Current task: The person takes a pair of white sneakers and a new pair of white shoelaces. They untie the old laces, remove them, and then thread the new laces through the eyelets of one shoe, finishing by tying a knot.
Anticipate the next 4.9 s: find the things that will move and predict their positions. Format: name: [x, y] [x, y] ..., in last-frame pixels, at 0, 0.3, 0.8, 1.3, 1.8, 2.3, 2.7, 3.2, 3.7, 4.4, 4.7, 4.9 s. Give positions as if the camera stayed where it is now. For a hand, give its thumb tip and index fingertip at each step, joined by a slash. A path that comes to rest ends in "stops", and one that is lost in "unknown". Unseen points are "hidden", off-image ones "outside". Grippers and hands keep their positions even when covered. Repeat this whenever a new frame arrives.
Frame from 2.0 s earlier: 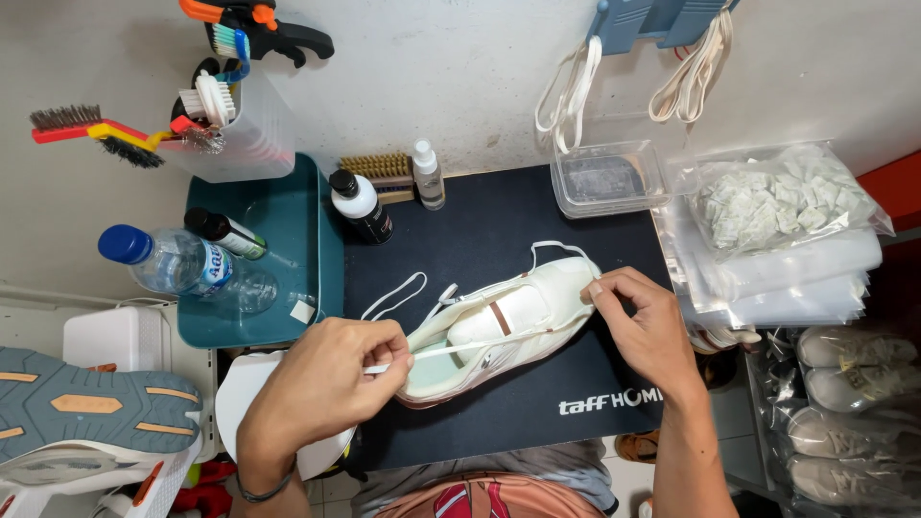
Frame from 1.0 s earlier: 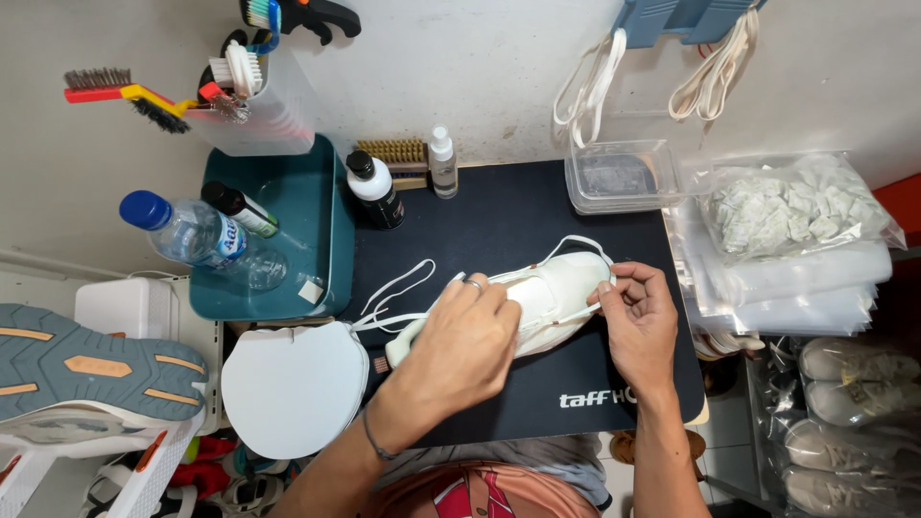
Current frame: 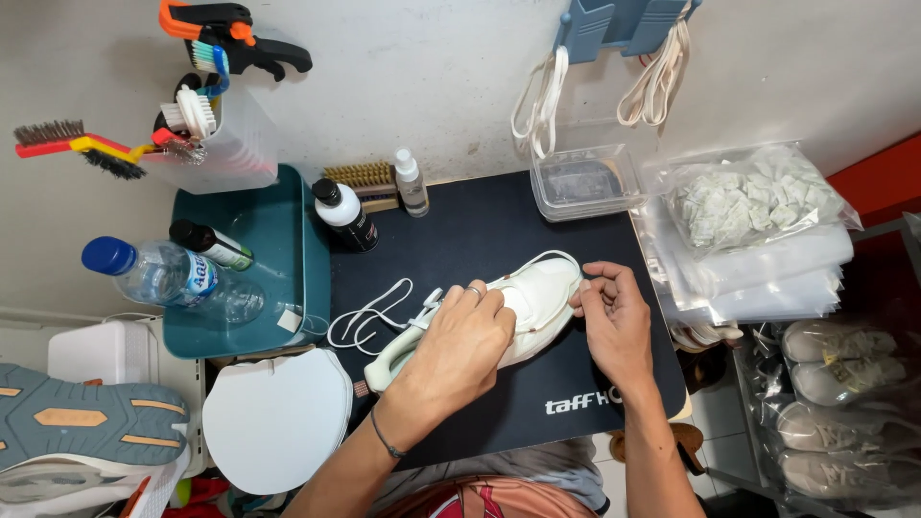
white sneaker: [511, 314] [512, 315] [491, 328] [488, 331] [484, 332] [480, 334] [480, 333] [477, 334] [478, 334] [465, 329] [480, 338] [471, 341]
white shoelace: [389, 317] [389, 317] [463, 302] [463, 303] [457, 304] [462, 302] [462, 300] [430, 313] [420, 317] [386, 322] [391, 349] [409, 344]
left hand: [498, 344]/[502, 328] [505, 339]/[507, 325] [461, 341]/[456, 342] [443, 342]/[441, 343] [449, 326]/[439, 320] [454, 302]/[439, 313] [455, 296]/[442, 309] [406, 303]/[398, 322] [399, 318]/[384, 333] [424, 369]/[411, 356] [461, 386]/[439, 389] [432, 352]/[408, 375]
right hand: [588, 285]/[585, 270] [589, 285]/[586, 270] [584, 289]/[578, 275] [583, 287]/[575, 276] [583, 286]/[575, 275] [578, 283]/[564, 273] [579, 283]/[565, 273] [574, 286]/[564, 275] [576, 291]/[590, 276] [502, 229]/[500, 213] [478, 237]/[473, 223] [482, 264]/[460, 253]

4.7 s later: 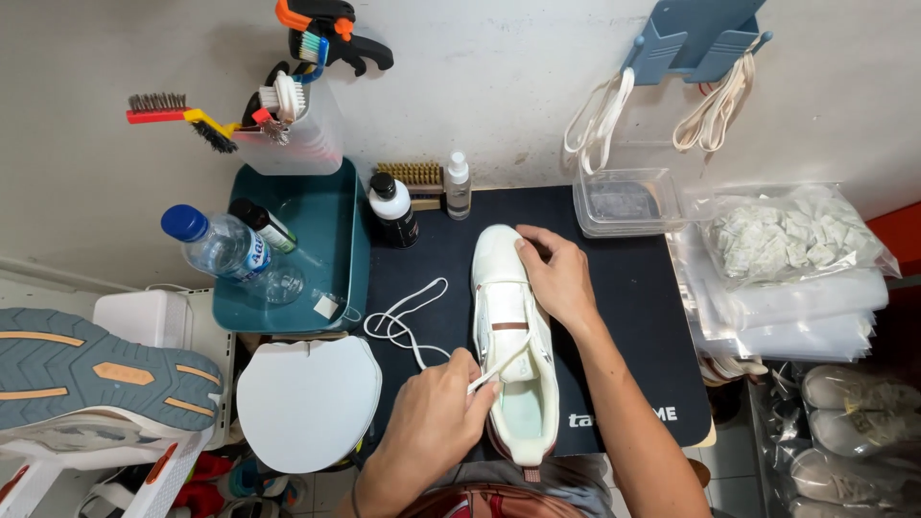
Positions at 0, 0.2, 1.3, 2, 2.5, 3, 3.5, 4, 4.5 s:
white shoelace: [429, 342] [458, 337] [491, 234] [505, 227] [502, 235] [505, 246] [491, 258] [485, 267] [486, 280]
left hand: [494, 386]/[472, 387] [480, 347]/[453, 367] [505, 258]/[518, 261] [527, 245]/[534, 273] [513, 250]/[524, 281] [501, 215]/[538, 230] [492, 204]/[508, 240] [480, 216]/[512, 230] [483, 228]/[497, 257]
right hand: [522, 243]/[516, 230] [530, 268]/[508, 256] [532, 170]/[526, 211] [513, 182]/[513, 211] [520, 203]/[515, 221] [512, 255]/[515, 285] [515, 220]/[500, 227] [483, 224]/[481, 237] [471, 260]/[471, 269]

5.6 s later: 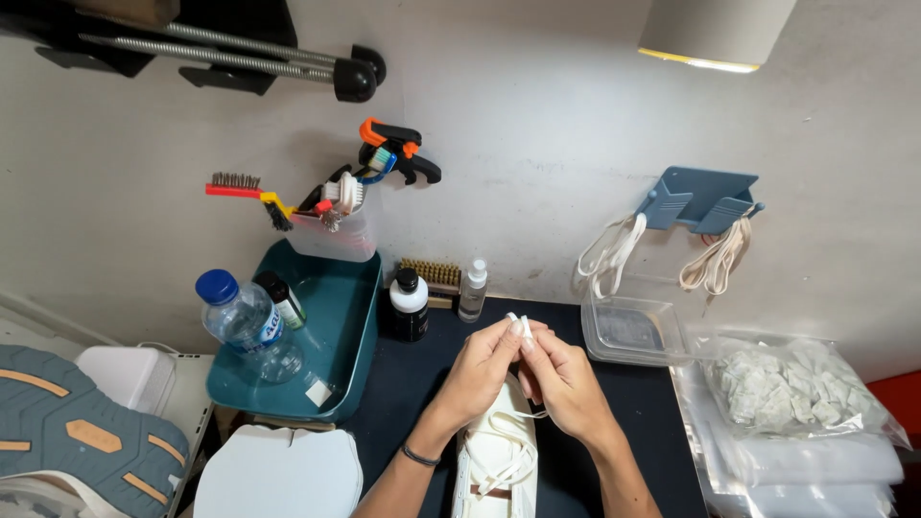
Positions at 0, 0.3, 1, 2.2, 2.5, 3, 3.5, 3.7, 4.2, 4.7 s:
white shoelace: [511, 396] [512, 371] [526, 386] [513, 386] [520, 396] [517, 421] [516, 405] [516, 404] [510, 398] [512, 407]
left hand: [523, 325]/[548, 334] [521, 295]/[540, 320] [525, 341]/[539, 362] [520, 320]/[531, 348] [539, 334]/[539, 377] [543, 346]/[537, 390] [533, 345]/[536, 385] [532, 350]/[536, 390] [524, 334]/[536, 364] [533, 345]/[539, 382]
right hand: [524, 342]/[517, 372] [509, 365]/[522, 400] [563, 314]/[541, 343] [543, 325]/[536, 315] [538, 330]/[530, 333] [536, 335]/[529, 336] [543, 314]/[534, 328] [542, 314]/[534, 327] [519, 322]/[508, 359] [537, 315]/[530, 322]

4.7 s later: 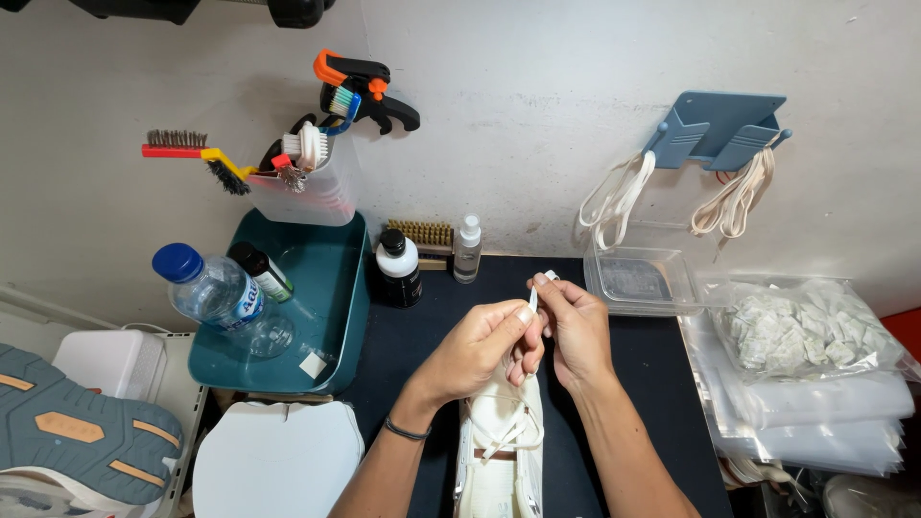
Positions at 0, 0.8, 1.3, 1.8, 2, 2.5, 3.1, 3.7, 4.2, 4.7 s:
white shoelace: [514, 377] [519, 342] [508, 358] [504, 349] [504, 357] [522, 351] [517, 361] [517, 365] [516, 365] [510, 368]
left hand: [533, 311]/[540, 350] [531, 304]/[545, 340] [528, 300]/[545, 331] [521, 296]/[541, 325] [523, 299]/[543, 330] [538, 312]/[554, 345] [532, 304]/[545, 336] [529, 308]/[535, 343] [536, 315]/[547, 349] [538, 325]/[546, 359]
right hand: [536, 278]/[529, 285] [535, 255]/[528, 261] [526, 271]/[519, 289] [548, 248]/[527, 327] [512, 276]/[514, 309] [531, 254]/[527, 259] [528, 368]/[524, 379] [523, 412]/[523, 425] [537, 384]/[517, 382] [483, 415]/[482, 396]

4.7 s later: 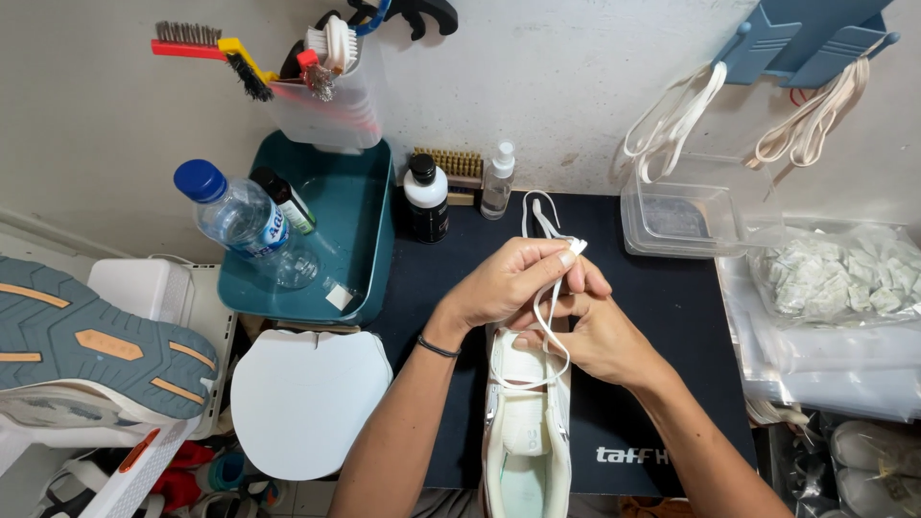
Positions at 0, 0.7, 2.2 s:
right hand: [515, 348]/[514, 330] [536, 303]/[541, 304] [571, 343]/[573, 356]

